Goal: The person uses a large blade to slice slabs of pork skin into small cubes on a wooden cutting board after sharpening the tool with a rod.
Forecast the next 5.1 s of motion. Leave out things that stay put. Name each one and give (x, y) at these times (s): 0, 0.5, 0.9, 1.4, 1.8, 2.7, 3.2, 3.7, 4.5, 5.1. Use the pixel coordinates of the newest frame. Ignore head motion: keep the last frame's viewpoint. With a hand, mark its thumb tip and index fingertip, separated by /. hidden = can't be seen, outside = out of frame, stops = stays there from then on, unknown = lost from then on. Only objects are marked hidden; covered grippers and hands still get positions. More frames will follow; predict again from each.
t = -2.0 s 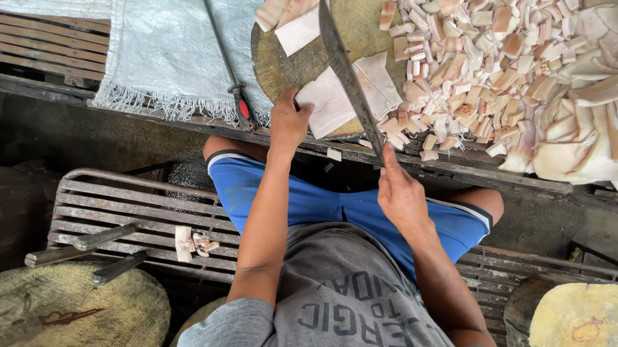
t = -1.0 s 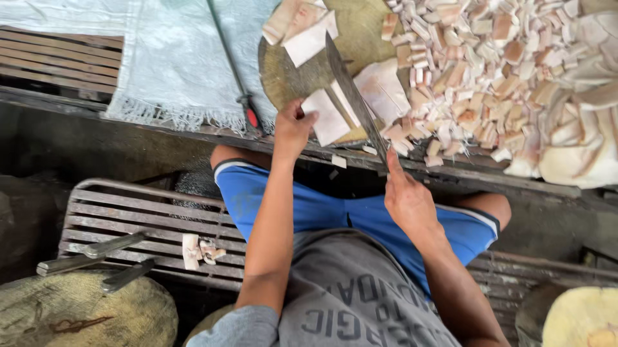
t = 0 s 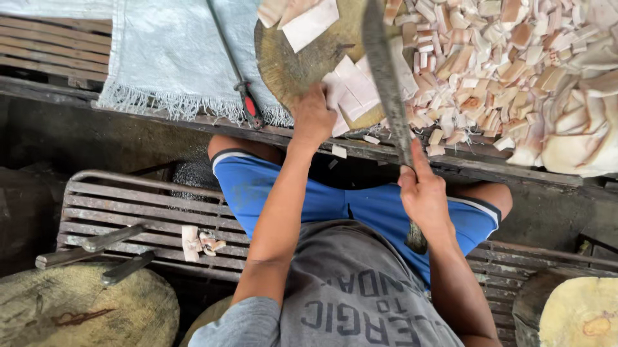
large machete blade: (392, 104) (449, 107) (464, 109) (449, 104) (443, 109) (430, 108) (413, 110) (414, 109) (405, 103) (402, 96)
wide pork skin slab: (359, 87) (377, 88) (377, 87) (375, 89) (377, 89) (344, 43) (303, 12) (303, 32) hidden hidden
left hand: (331, 106)/(325, 84) (331, 108)/(399, 64) (329, 109)/(395, 67) (337, 106)/(404, 62) (332, 109)/(394, 65) (324, 73)/(330, 35) (291, 39)/outside (281, 34)/(277, 20) (340, 122)/(347, 96) (342, 126)/(341, 94)
right hand: (405, 172)/(416, 141) (436, 175)/(458, 145) (441, 177)/(468, 152) (431, 175)/(455, 146) (426, 176)/(449, 149) (416, 177)/(436, 148) (407, 174)/(422, 145) (408, 177)/(423, 147) (418, 179)/(433, 148) (422, 178)/(432, 148)

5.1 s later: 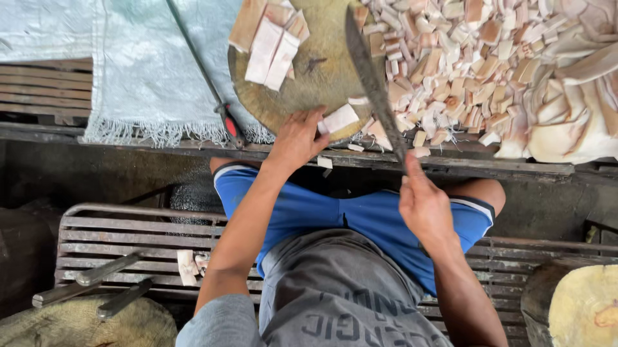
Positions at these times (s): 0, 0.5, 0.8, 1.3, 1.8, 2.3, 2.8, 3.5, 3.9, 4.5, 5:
large machete blade: (380, 101) (360, 115) (491, 89) (429, 94) (371, 110) (438, 84) (409, 107) (517, 89) (376, 98) (377, 95) (363, 103)
narrow pork skin strip: (282, 61) (282, 61) (282, 61) (282, 61) (282, 61) (291, 53) (303, 64) (346, 107) (344, 111) (341, 113) (345, 107)
left hand: (326, 134)/(322, 103) (331, 131)/(325, 100) (330, 130)/(323, 102) (333, 131)/(324, 114) (309, 115)/(305, 100) (284, 82)/(268, 60) (294, 87)/(288, 69) (335, 122)/(333, 105) (329, 127)/(328, 105) (337, 129)/(330, 112) (335, 133)/(327, 116)
right hand: (407, 181)/(413, 150) (397, 184)/(398, 156) (447, 188)/(478, 167) (426, 191)/(448, 165) (401, 196)/(407, 164) (438, 153)/(452, 126) (414, 174)/(426, 148) (460, 182)/(501, 166) (406, 176)/(411, 146) (410, 180)/(417, 150) (397, 185)/(399, 155)

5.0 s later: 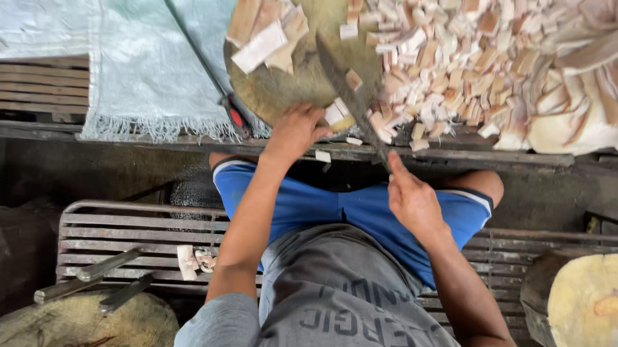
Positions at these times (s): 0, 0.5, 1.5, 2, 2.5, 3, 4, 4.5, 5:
large machete blade: (355, 106) (360, 107) (470, 84) (412, 87) (371, 96) (353, 97) (351, 111) (391, 82) (418, 83)
narrow pork skin strip: (336, 112) (363, 89) hidden hidden hidden hidden hidden hidden hidden
pale pink pork skin strip: (259, 47) (264, 53) (335, 119) (332, 120) (333, 124) (328, 116) (353, 98) hidden hidden
jagged pork skin strip: (288, 46) (288, 46) (288, 46) (288, 46) (288, 46) (288, 46) (288, 46) (291, 51) (326, 113)
left hand: (329, 137)/(320, 121) (261, 75)/(239, 46) (322, 142)/(316, 116) (325, 139)/(317, 117) (332, 136)/(323, 117) (331, 132)/(320, 113) (275, 67)/(264, 43) (299, 78)/(294, 65) (317, 141)/(314, 125)
right hand: (393, 187)/(394, 157) (401, 176)/(402, 149) (439, 176)/(468, 153) (427, 182)/(441, 153) (406, 180)/(412, 149) (395, 186)/(396, 153) (402, 172)/(402, 143) (412, 149)/(419, 122) (428, 178)/(448, 150)

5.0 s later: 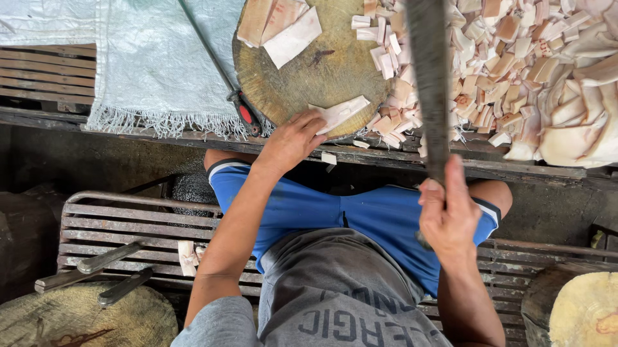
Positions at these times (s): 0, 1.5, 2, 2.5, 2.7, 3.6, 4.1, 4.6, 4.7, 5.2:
large machete blade: (433, 87) (359, 103) (346, 113) (339, 118) (353, 113) (356, 92) (338, 147) (399, 83) (402, 88) (396, 101)
jagged pork skin strip: (339, 114) (329, 116) (330, 115) (332, 118) (332, 120) (323, 110) (324, 109) hidden hidden hidden
broad white pork skin strip: (293, 38) (293, 38) (293, 38) (293, 38) (293, 38) (293, 38) (293, 38) (313, 42) (328, 69) (347, 120)
left hand: (324, 139)/(322, 123) (324, 140)/(322, 133) (328, 136)/(326, 135) (327, 141)/(326, 140) (324, 141)/(323, 140) (319, 125)/(310, 116) (272, 61)/(265, 46) (311, 62)/(302, 52) (324, 73)/(319, 67) (328, 121)/(326, 113)
right hand: (436, 185)/(458, 158) (397, 187)/(400, 156) (386, 189)/(388, 159) (384, 198)/(387, 166) (393, 198)/(395, 167) (388, 188)/(397, 160) (394, 211)/(391, 183) (425, 156)/(429, 128) (425, 159)/(430, 132) (417, 184)/(428, 152)

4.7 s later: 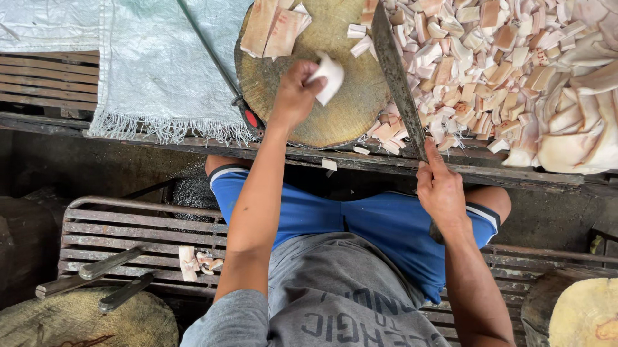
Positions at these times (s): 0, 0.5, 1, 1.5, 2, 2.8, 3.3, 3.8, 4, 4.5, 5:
large machete blade: (401, 94) (395, 108) (361, 113) (350, 113) (377, 102) (366, 112) (351, 117) (361, 107) (407, 60) (411, 102) (385, 98)
broad white pork skin strip: (327, 77) (346, 128) (330, 132) (335, 125) (334, 125) (330, 130) (333, 123) (349, 73) hidden hidden hidden
tan pork skin strip: (284, 33) (284, 33) (284, 33) (284, 33) (284, 33) (284, 33) (284, 33) (284, 33) (287, 30) (318, 66) (339, 125)
left hand: (323, 80)/(318, 74) (328, 128)/(325, 119) (318, 126)/(314, 116) (320, 129)/(319, 116) (322, 127)/(319, 118) (323, 124)/(317, 120) (305, 118)/(298, 108) (273, 53)/(267, 38) (298, 61)/(274, 35) (302, 77)/(304, 70) (330, 134)/(326, 119)
right hand: (424, 165)/(429, 138) (417, 190)/(427, 158) (398, 192)/(401, 161) (396, 190)/(402, 163) (402, 190)/(415, 166) (404, 196)/(409, 168) (388, 192)/(390, 162) (409, 165)/(405, 142) (431, 138)/(435, 110) (419, 175)/(431, 149) (410, 191)/(423, 163)

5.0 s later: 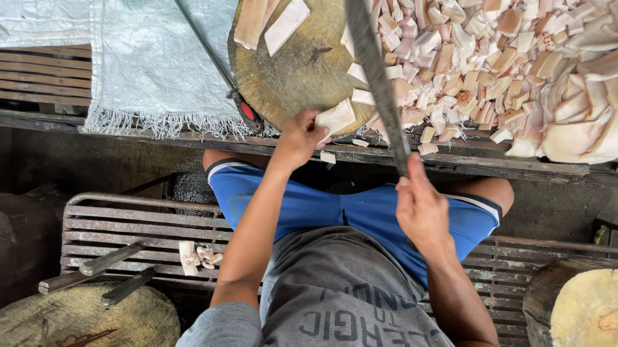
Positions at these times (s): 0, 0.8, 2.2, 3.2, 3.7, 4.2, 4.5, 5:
large machete blade: (381, 92) (464, 89) (355, 97) (386, 77) (480, 84) (411, 83) (352, 103) (349, 104)
tan pork skin strip: (334, 119) (333, 120) (340, 105) hidden hidden hidden hidden hidden
slim white pork skin strip: (287, 26) (287, 26) (287, 26) (306, 43) (340, 115) stops
left hand: (328, 128)/(323, 114) (332, 139)/(313, 112) (330, 130)/(321, 128) (308, 69)/(301, 56) (327, 123)/(328, 111) (325, 121)/(326, 112) (330, 120)/(326, 111) (330, 119)/(321, 112)
right hand: (408, 185)/(421, 156) (418, 183)/(444, 166) (393, 188)/(395, 158) (416, 150)/(416, 122) (453, 178)/(483, 152) (429, 180)/(443, 150) (396, 179)/(397, 149) (392, 183)/(395, 156)

